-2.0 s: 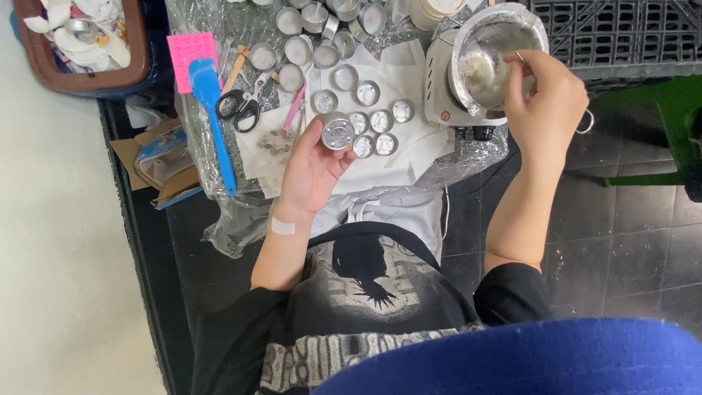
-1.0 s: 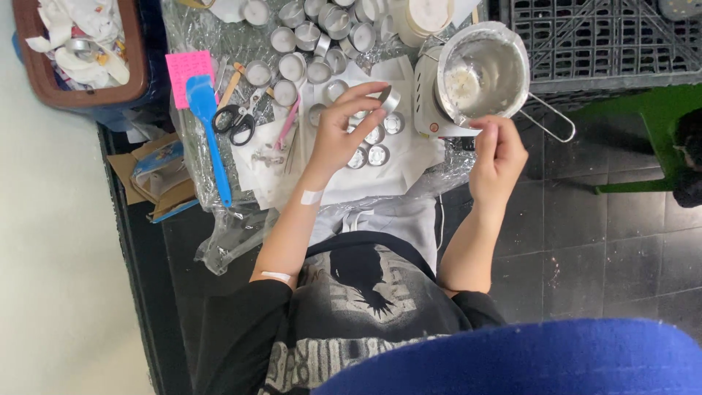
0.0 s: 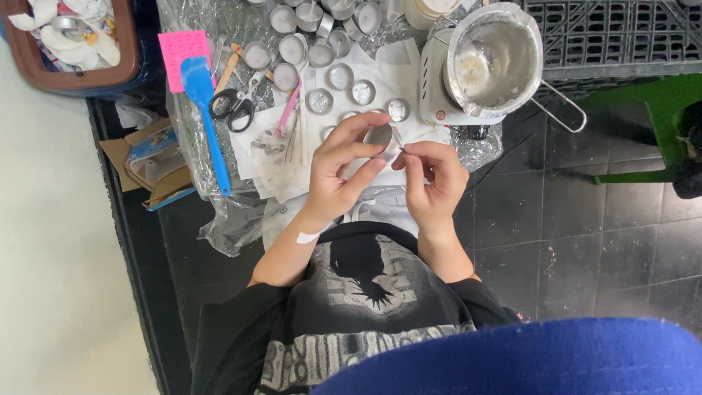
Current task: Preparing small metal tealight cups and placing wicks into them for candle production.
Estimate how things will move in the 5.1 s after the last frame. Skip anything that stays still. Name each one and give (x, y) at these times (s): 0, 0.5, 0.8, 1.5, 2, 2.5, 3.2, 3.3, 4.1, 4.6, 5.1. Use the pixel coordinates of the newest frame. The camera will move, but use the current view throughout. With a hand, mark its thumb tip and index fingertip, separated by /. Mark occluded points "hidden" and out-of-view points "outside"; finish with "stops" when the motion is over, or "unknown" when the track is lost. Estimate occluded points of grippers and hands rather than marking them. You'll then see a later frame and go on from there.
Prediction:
small metal tealight cup: (384, 140) (376, 144) (376, 144) (380, 141) (477, 70) (505, 67) (511, 61) (512, 61) (509, 50) (509, 58) (513, 61)
thin metal pin tool: (399, 147) (392, 160) (388, 164) (392, 160) (487, 91) (507, 91) (511, 85) (509, 85) (528, 106) (532, 78) (534, 78)
left hand: (383, 163)/(386, 152) (381, 167)/(383, 156) (381, 168)/(384, 153) (384, 166)/(388, 151) (475, 92)/(486, 78) (497, 85)/(508, 73) (505, 76)/(513, 70) (505, 75)/(513, 68) (501, 66)/(509, 53) (497, 70)/(507, 60) (501, 78)/(510, 70)
right hand: (407, 152)/(414, 148) (401, 156)/(405, 153) (396, 161)/(396, 159) (401, 155)/(401, 154) (493, 96)/(497, 92) (513, 96)/(517, 91) (518, 90)/(520, 86) (516, 89)/(518, 87) (512, 87)/(519, 93) (539, 83)/(543, 76) (544, 82)/(546, 78)

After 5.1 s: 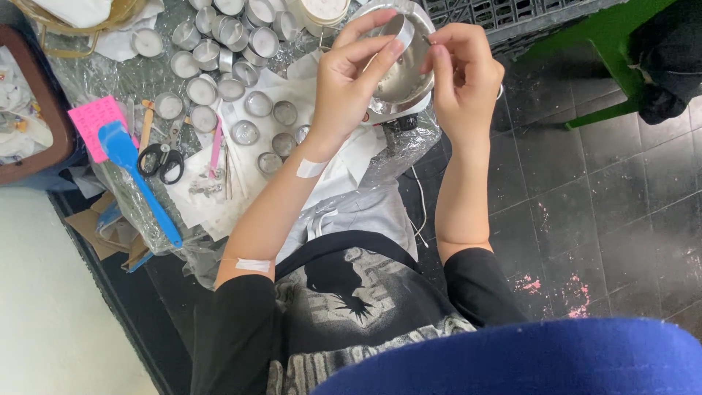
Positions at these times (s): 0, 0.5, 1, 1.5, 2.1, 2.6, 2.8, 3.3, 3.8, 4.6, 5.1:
small metal tealight cup: (400, 31) (400, 34) (397, 35) (392, 34) (391, 34) (394, 31) (408, 36) (384, 36) (383, 59) (378, 84) (382, 73)
thin metal pin tool: (426, 42) (416, 46) (414, 48) (403, 59) (401, 58) (399, 61) (411, 64) (438, 72) (418, 58) (406, 43) hidden
left hand: (395, 51)/(402, 40) (400, 56)/(405, 43) (399, 58)/(404, 44) (394, 56)/(399, 42) (392, 48)/(398, 39) (394, 49)/(400, 37) (411, 55)/(415, 43) (365, 26)/(390, 29) (357, 36)/(396, 52) (366, 63)/(401, 66) (386, 79)/(385, 21)
right hand: (437, 42)/(436, 38) (427, 49)/(426, 45) (425, 49)/(425, 46) (413, 58)/(412, 57) (412, 56)/(410, 53) (408, 58)/(406, 57) (408, 61)/(410, 62) (418, 52)/(423, 59) (417, 64)/(414, 50) (420, 53)/(414, 45) (402, 85)/(398, 71)

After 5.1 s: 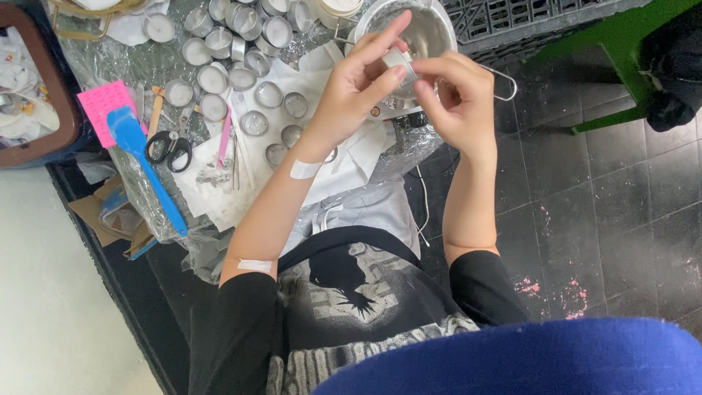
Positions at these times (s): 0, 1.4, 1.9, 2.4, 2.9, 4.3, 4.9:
small metal tealight cup: (399, 69) (293, 75) (308, 92) stops
small metal tealight cup: (294, 104) (294, 104) (294, 96) (290, 108) (308, 115) (369, 116) (368, 115)
thin metal pin tool: hidden (459, 50) (433, 28) (428, 33) (456, 57) (377, 120) (375, 123)
left hand: (401, 76)/(403, 17) (308, 88)/(296, 54) (297, 112)/(295, 107) (275, 110)/(281, 107) (292, 113)/(302, 116) (360, 126)/(370, 119) (359, 123)/(368, 117)
right hand: (417, 83)/(413, 68) (456, 54)/(460, 55) (443, 43)/(436, 26) (445, 46)/(433, 29) (444, 50)/(454, 31) (388, 119)/(388, 115) (385, 118)/(387, 117)

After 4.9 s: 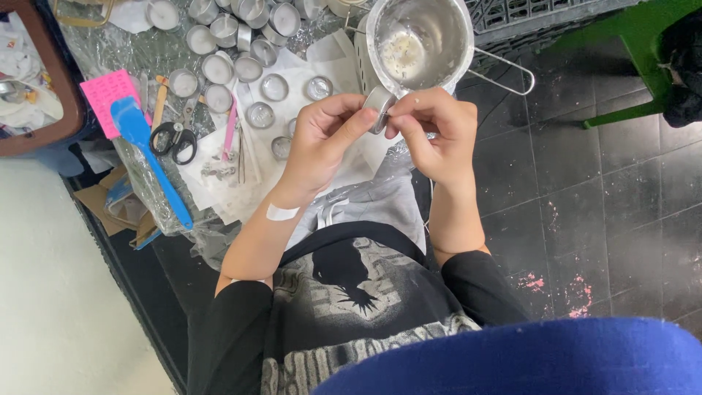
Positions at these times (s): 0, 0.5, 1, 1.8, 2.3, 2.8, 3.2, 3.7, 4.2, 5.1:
small metal tealight cup: (378, 110) (378, 109) (379, 107) (404, 85) (411, 71) (421, 49) (425, 46) (425, 44) (420, 45) (406, 45)
thin metal pin tool: (385, 117) (382, 120) (383, 119) (404, 100) (412, 85) hidden hidden hidden hidden (431, 39)
left hand: (368, 117)/(377, 111) (368, 115)/(377, 111) (367, 112)/(378, 108) (394, 83)/(404, 83) (404, 61)/(408, 69) (416, 34)/(420, 45) (416, 26)/(424, 41) (424, 18)/(425, 39) (418, 20)/(421, 40) (386, 24)/(401, 30)
right hand: (395, 112)/(397, 112) (392, 114)/(393, 115) (393, 114)/(394, 113) (414, 95)/(418, 94) (425, 79)/(428, 79) (433, 61)/(440, 61) (434, 62)/(442, 61) (442, 62)/(447, 66) (444, 65)/(442, 67) (448, 51)/(444, 46)

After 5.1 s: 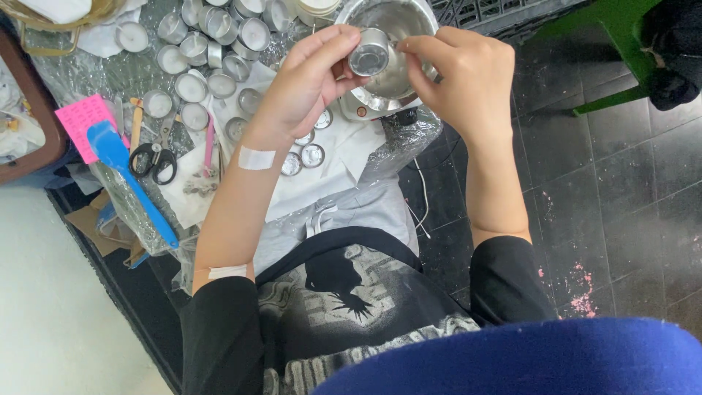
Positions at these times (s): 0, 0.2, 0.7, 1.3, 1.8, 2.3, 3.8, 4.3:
small metal tealight cup: (370, 53) (378, 51) (399, 43) (393, 46) (394, 45) (397, 41) (401, 45) (406, 51)
thin metal pin tool: (395, 45) (402, 53) (411, 48) (400, 49) (406, 45) (396, 64) (402, 65) (415, 51)
left hand: (348, 34)/(365, 38) (367, 46)/(378, 47) (379, 39)/(391, 39) (378, 41)/(392, 39) (382, 43)/(392, 46) (388, 47)/(396, 46) (384, 47)/(396, 49) (385, 49)/(399, 52)
right hand: (413, 55)/(408, 51) (402, 53)/(415, 51) (416, 57)/(426, 53) (413, 50)/(413, 45) (417, 46)/(418, 45) (409, 64)/(409, 61) (411, 66)/(414, 64) (424, 54)/(426, 52)

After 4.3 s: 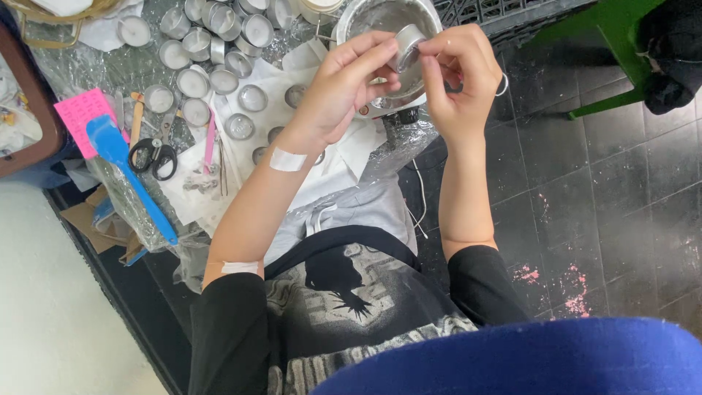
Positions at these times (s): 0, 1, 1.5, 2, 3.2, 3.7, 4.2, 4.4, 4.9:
small metal tealight cup: (408, 47) (415, 81) (419, 83) (410, 83) (268, 98) stops
small metal tealight cup: hidden (295, 124) (295, 124) (295, 124) (295, 124) (295, 124) (293, 119) (294, 122) (310, 113)
thin metal pin tool: (417, 47) hidden hidden hidden (410, 22) (407, 40) (411, 34) (410, 45) (422, 18)
left hand: (387, 45)/(401, 48) (385, 75)/(409, 68) (398, 81)/(414, 87) (396, 81)/(402, 92) (283, 108)/(282, 102) (298, 118)/(289, 103) (313, 134)/(305, 119) (316, 131)/(304, 124) (320, 107)/(335, 88)
right hand: (426, 51)/(429, 49) (434, 75)/(438, 77) (434, 81)/(439, 80) (423, 89)/(424, 88) (429, 37)/(417, 30) (425, 50)/(412, 41) (423, 41)/(413, 33) (416, 49)/(418, 44) (437, 45)/(420, 23)

